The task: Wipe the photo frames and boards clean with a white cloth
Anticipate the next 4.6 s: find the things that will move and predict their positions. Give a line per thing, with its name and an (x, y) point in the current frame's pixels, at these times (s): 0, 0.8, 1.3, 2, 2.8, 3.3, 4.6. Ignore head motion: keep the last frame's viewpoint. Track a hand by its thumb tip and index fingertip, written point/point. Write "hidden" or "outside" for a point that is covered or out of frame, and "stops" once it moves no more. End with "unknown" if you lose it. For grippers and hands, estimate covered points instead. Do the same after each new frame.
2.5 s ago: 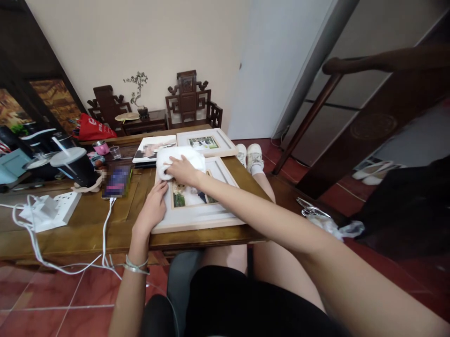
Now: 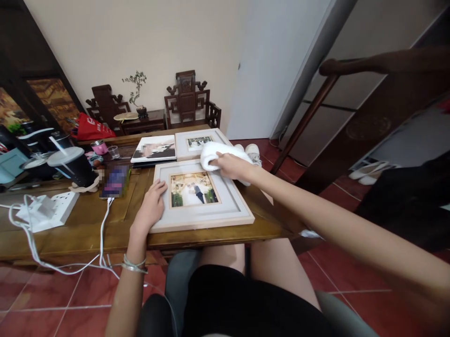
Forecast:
white fluffy cloth: (221, 154) (217, 163) (227, 199) (213, 174) (200, 165) (196, 190) (221, 199)
left hand: (159, 196)/(169, 186) (159, 196)/(169, 186) (159, 197)/(169, 186) (160, 196)/(169, 186) (160, 196)/(169, 185) (161, 196)/(168, 185) (167, 190)/(170, 185)
right hand: (225, 169)/(210, 170) (215, 181)/(200, 178) (231, 217)/(212, 221) (213, 193)/(196, 192) (196, 184)/(182, 181) (201, 210)/(180, 209) (219, 223)/(208, 228)

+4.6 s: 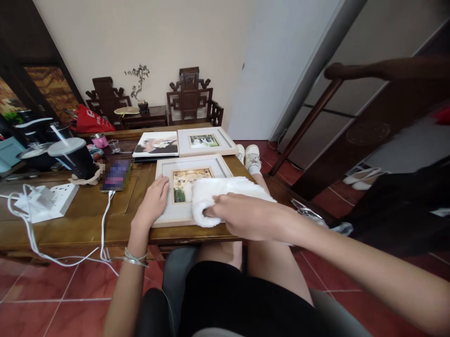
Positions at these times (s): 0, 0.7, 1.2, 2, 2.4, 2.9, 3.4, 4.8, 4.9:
white fluffy cloth: (225, 195) (250, 191) (219, 152) (226, 152) (246, 188) (228, 153) (246, 193) (225, 168) (229, 179)
left hand: (170, 185)/(172, 180) (169, 189)/(172, 181) (167, 188)/(171, 180) (161, 191)/(171, 180) stops
right hand: (223, 218)/(210, 223) (268, 216)/(241, 218) (215, 170)/(203, 166) (230, 164)/(217, 171) (263, 204)/(238, 213) (231, 167)/(218, 171) (267, 217)/(239, 224) (222, 183)/(212, 188) (232, 197)/(219, 202)

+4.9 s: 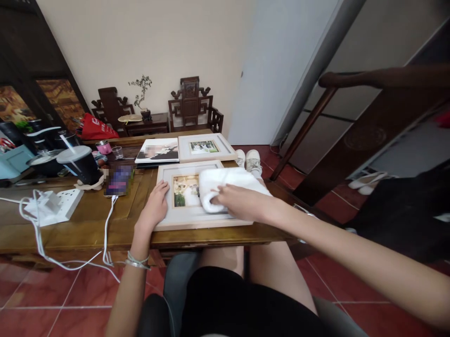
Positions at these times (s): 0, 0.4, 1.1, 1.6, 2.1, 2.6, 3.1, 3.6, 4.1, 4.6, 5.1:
white fluffy cloth: (229, 184) (221, 180) (223, 198) (209, 161) (212, 197) (197, 170) (200, 185) (191, 188) (231, 194) (219, 197) (243, 177)
left hand: (163, 196)/(172, 186) (163, 197)/(172, 186) (165, 195)/(172, 184) (166, 194)/(172, 185) (166, 194)/(172, 184) (166, 194)/(173, 184) (169, 189)/(171, 180) (164, 182)/(162, 169) (171, 190)/(170, 185) (168, 192)/(171, 184) (168, 193)/(173, 186)
right hand: (231, 202)/(219, 207) (224, 206)/(206, 204) (232, 216)/(214, 224) (203, 180)/(191, 175) (216, 218)/(193, 220) (192, 188)/(179, 186) (201, 203)/(181, 203) (182, 206)/(172, 206) (230, 216)/(217, 224) (215, 221)/(200, 226) (252, 195)/(234, 197)

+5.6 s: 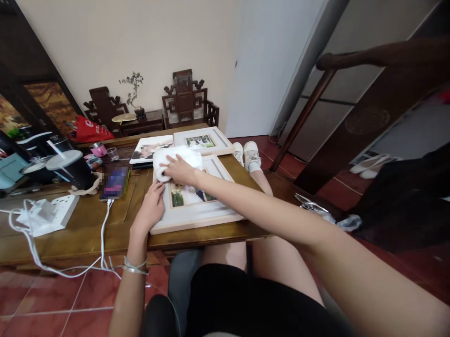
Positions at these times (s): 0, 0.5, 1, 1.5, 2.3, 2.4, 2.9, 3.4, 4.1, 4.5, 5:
white fluffy cloth: (176, 159) (222, 156) (242, 186) (231, 168) (220, 172) (227, 186) (208, 159) (210, 193) (205, 192) (188, 164) (186, 190)
left hand: (161, 194)/(167, 185) (159, 197)/(167, 185) (160, 198)/(169, 187) (160, 196)/(168, 185) (159, 196)/(166, 185) (158, 196)/(166, 185) (159, 196)/(167, 186) (158, 197)/(166, 184) (160, 195)/(165, 185) (165, 188)/(164, 177) (161, 181)/(163, 175)
right hand: (173, 174)/(165, 174) (225, 169)/(217, 175) (254, 203)/(233, 209) (234, 186)/(221, 191) (218, 191)/(209, 194) (228, 205)/(217, 210) (205, 180)/(191, 176) (217, 211)/(198, 221) (213, 212)/(190, 218) (181, 184)/(170, 182) (182, 214)/(173, 218)

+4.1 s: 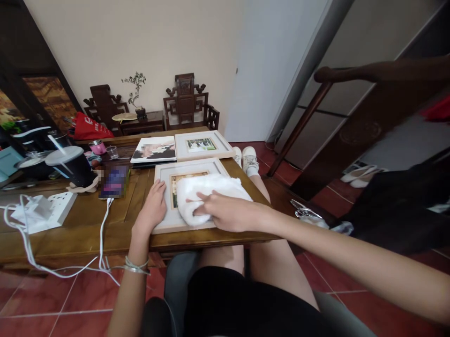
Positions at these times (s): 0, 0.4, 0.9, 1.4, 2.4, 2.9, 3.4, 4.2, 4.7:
white fluffy cloth: (208, 193) (191, 164) (189, 190) (192, 203) (246, 195) (206, 151) (202, 156) (232, 173) (237, 174)
left hand: (162, 195)/(167, 184) (168, 188)/(166, 177) (164, 180)/(166, 174) (163, 180)/(167, 178) (163, 192)/(170, 184) (165, 191)/(170, 183) (162, 194)/(169, 184) stops
right hand: (216, 213)/(192, 218) (184, 184)/(172, 181) (185, 214)/(175, 218) (181, 229)/(174, 233) (261, 222)/(234, 227) (207, 168)/(192, 166) (200, 172)/(194, 173) (239, 189)/(220, 192) (237, 188)/(224, 193)

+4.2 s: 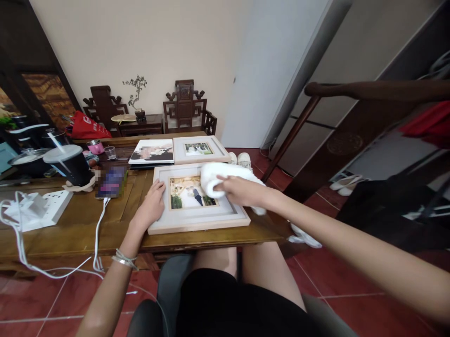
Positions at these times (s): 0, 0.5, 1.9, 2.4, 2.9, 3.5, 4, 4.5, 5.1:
white fluffy cloth: (227, 177) (232, 178) (214, 181) (213, 196) (186, 166) (193, 204) (218, 198) (201, 202) (196, 187)
left hand: (159, 197)/(168, 185) (158, 194)/(167, 184) (158, 195)/(167, 185) (159, 194)/(167, 183) (169, 187)/(162, 170) (161, 183)/(163, 176) (167, 192)/(167, 185) stops
right hand: (234, 192)/(215, 195) (231, 191)/(220, 196) (208, 199)/(194, 194) (214, 208)/(194, 211) (176, 186)/(167, 181) (192, 227)/(179, 232) (231, 220)/(209, 226) (206, 223)/(185, 226) (209, 203)/(185, 202)

